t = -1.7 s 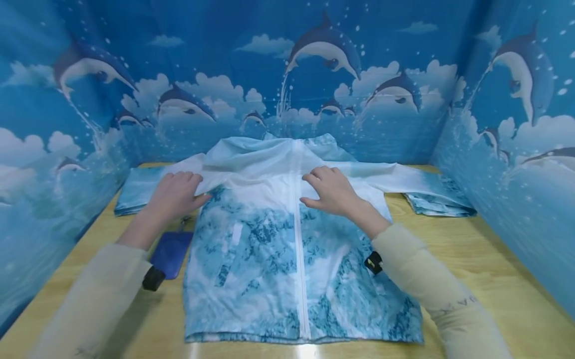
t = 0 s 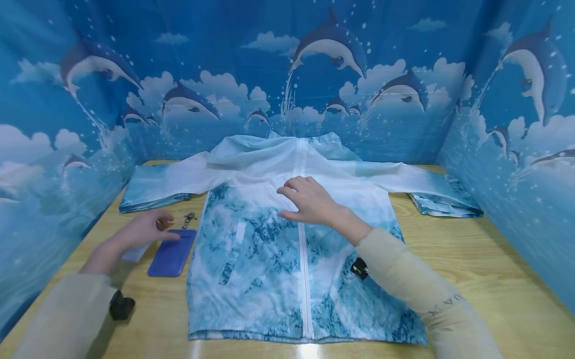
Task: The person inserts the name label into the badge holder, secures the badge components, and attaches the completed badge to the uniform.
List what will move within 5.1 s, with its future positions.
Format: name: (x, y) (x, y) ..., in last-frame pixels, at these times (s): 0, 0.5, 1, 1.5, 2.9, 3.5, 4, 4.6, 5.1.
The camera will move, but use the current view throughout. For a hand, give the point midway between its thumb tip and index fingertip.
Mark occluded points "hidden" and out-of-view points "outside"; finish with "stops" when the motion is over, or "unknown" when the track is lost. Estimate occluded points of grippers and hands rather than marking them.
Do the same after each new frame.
blue badge holder: (172, 252) (172, 252) (171, 251) (169, 253) (167, 249) (160, 246) (157, 244) (159, 234) (168, 227)
metal badge clip: (190, 218) (190, 218) (190, 218) (190, 218) (179, 217) (173, 216) hidden hidden hidden
left hand: (177, 227) (178, 231) (177, 236) (174, 241) (166, 237) (163, 221) (161, 216) (163, 204) (169, 198)
right hand: (277, 204) (267, 207) (258, 210) (250, 213) (237, 220) (224, 216) (216, 217) (202, 213) (197, 201)

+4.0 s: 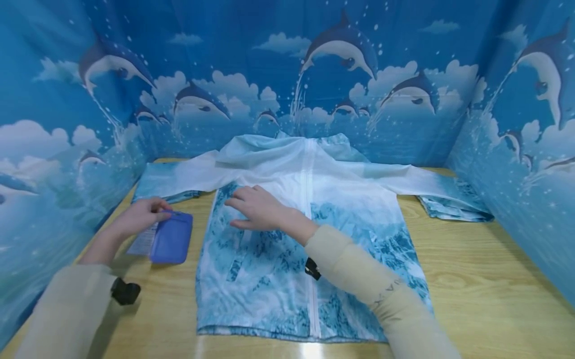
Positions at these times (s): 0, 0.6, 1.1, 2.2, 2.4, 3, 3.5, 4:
blue badge holder: (172, 238) (176, 228) (185, 221) (196, 215) (201, 213) (215, 205) (230, 201) (242, 197)
left hand: (172, 213) (174, 200) (180, 195) (194, 189) (197, 188) (209, 181) (224, 177) (234, 176)
right hand: (226, 215) (212, 211) (208, 199) (212, 197) (216, 195) (228, 188) (238, 184) (249, 182)

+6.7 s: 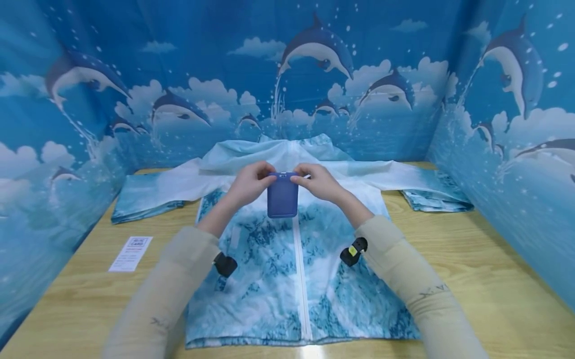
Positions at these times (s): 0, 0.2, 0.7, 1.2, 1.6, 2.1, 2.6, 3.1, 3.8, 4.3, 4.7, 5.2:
blue badge holder: (283, 195) (284, 196) (282, 198) (282, 198) (281, 197) (280, 196) (278, 193) (276, 195) (279, 181) (280, 185) (277, 196) (274, 199)
metal badge clip: hidden hidden hidden (285, 176) (283, 167) (283, 163) (282, 157) (285, 158) (290, 161) (290, 162) (287, 162) (285, 164)

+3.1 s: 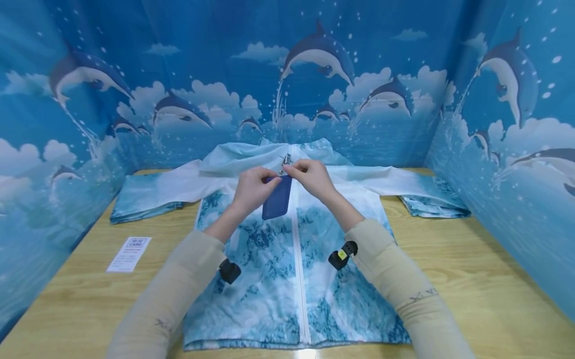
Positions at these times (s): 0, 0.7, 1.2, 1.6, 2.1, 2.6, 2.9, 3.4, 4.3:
blue badge holder: (278, 197) (281, 183) (281, 187) (278, 198) (276, 201) (279, 201) (283, 199) (277, 196) (276, 195)

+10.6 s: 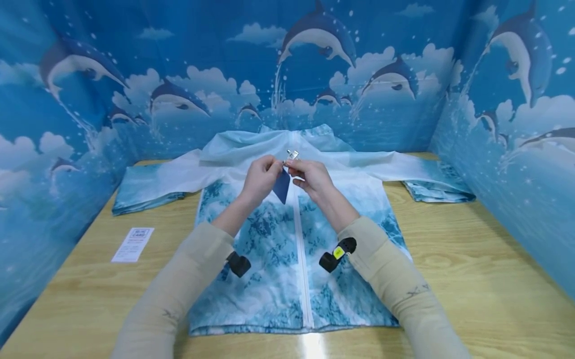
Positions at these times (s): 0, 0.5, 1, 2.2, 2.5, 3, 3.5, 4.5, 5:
right hand: (286, 160) (287, 161) (285, 163) (284, 160) (284, 161) (285, 162) (285, 163) (282, 164) (277, 167)

